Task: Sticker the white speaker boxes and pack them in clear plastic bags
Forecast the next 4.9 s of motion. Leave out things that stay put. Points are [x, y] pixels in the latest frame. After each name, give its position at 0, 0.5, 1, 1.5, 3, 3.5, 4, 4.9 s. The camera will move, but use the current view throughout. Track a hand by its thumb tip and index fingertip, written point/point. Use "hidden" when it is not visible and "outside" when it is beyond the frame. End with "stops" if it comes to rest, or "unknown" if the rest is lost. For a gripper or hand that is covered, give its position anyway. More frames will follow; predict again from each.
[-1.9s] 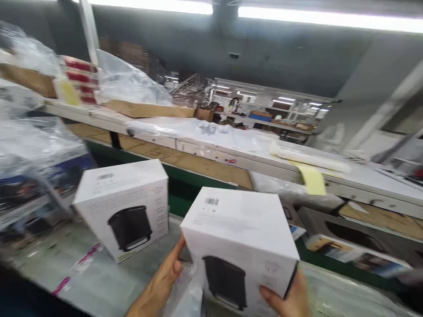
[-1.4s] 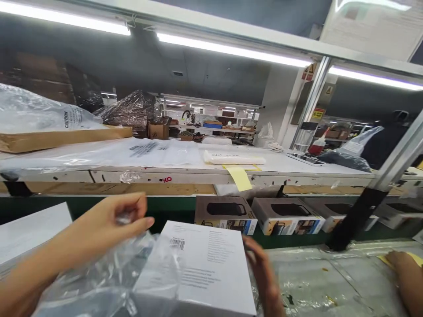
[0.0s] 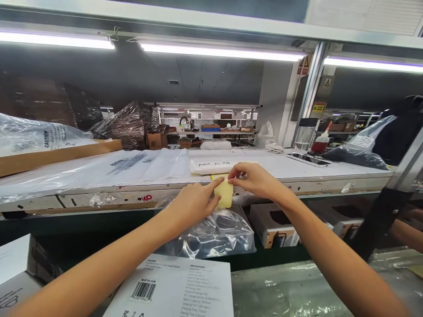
white speaker box: [175, 291] [175, 291] [175, 291] outside outside stops
clear plastic bag: [211, 233] [202, 239] outside outside hidden hidden outside hidden
left hand: [219, 197]/[221, 178] [217, 194]/[219, 174] outside outside unknown
right hand: [230, 180]/[230, 183] [242, 180]/[246, 181] outside [147, 313]/outside unknown

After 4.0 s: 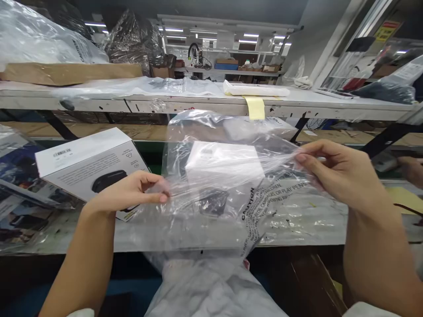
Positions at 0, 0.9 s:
clear plastic bag: [221, 194] [223, 223]
left hand: [167, 194]/[167, 191] [181, 180]/[186, 184]
right hand: [295, 153]/[298, 160] [255, 203]/[245, 215]

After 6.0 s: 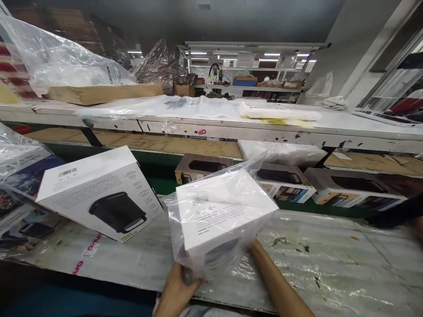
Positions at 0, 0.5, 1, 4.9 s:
white speaker box: [223, 220] [237, 205] [173, 222] hidden
clear plastic bag: [218, 225] [237, 207] [162, 226] hidden

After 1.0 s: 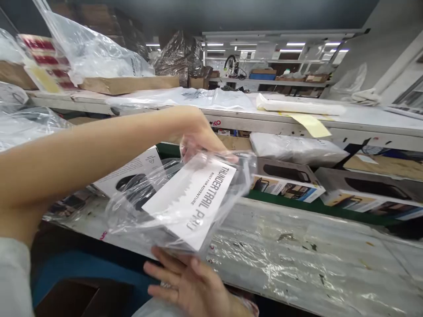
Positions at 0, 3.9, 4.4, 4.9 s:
white speaker box: [129, 180] [120, 174] [107, 173] [107, 173]
left hand: [221, 110]/[214, 123] [135, 196]/[128, 194] unknown
right hand: [186, 282]/[159, 259] [158, 174]/[156, 168] [207, 147]/[213, 146] [205, 155]/[210, 160]

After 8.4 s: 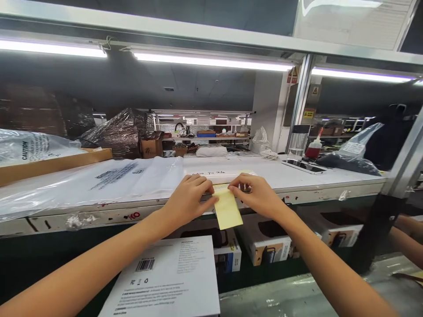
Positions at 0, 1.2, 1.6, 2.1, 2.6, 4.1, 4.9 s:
white speaker box: [165, 277] [165, 277] [165, 277] [165, 277] [165, 277] [173, 281] [180, 275]
yellow sticker backing strip: [227, 207] [216, 212] [217, 212] [222, 206] [215, 212] [206, 213] [206, 213]
left hand: [216, 197]/[210, 196] [214, 199]/[214, 194] [213, 199]/[214, 194] [217, 198]/[216, 191] [212, 201]/[214, 193] [133, 264]/[145, 246] [132, 261]/[147, 244]
right hand: [231, 188]/[230, 193] [226, 192]/[223, 194] [227, 193]/[225, 195] [224, 186]/[225, 184] [221, 193]/[217, 186] [148, 276]/[148, 264] [149, 279]/[148, 260]

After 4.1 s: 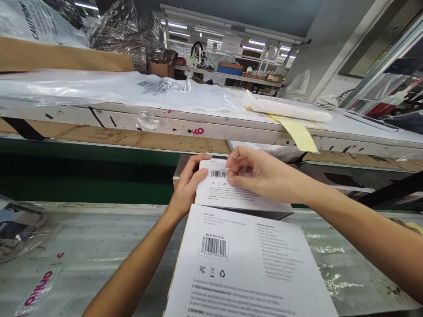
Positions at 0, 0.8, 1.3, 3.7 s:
white speaker box: [248, 269] [248, 269] [241, 273] [226, 207]
white speaker box: [238, 189] [239, 187] [241, 181] [241, 181]
left hand: [206, 170]/[209, 161] [204, 168]/[210, 160] [175, 304]/[206, 231] [7, 21]/[4, 31]
right hand: [231, 180]/[229, 171] [227, 183]/[225, 169] [236, 266]/[239, 276] unknown

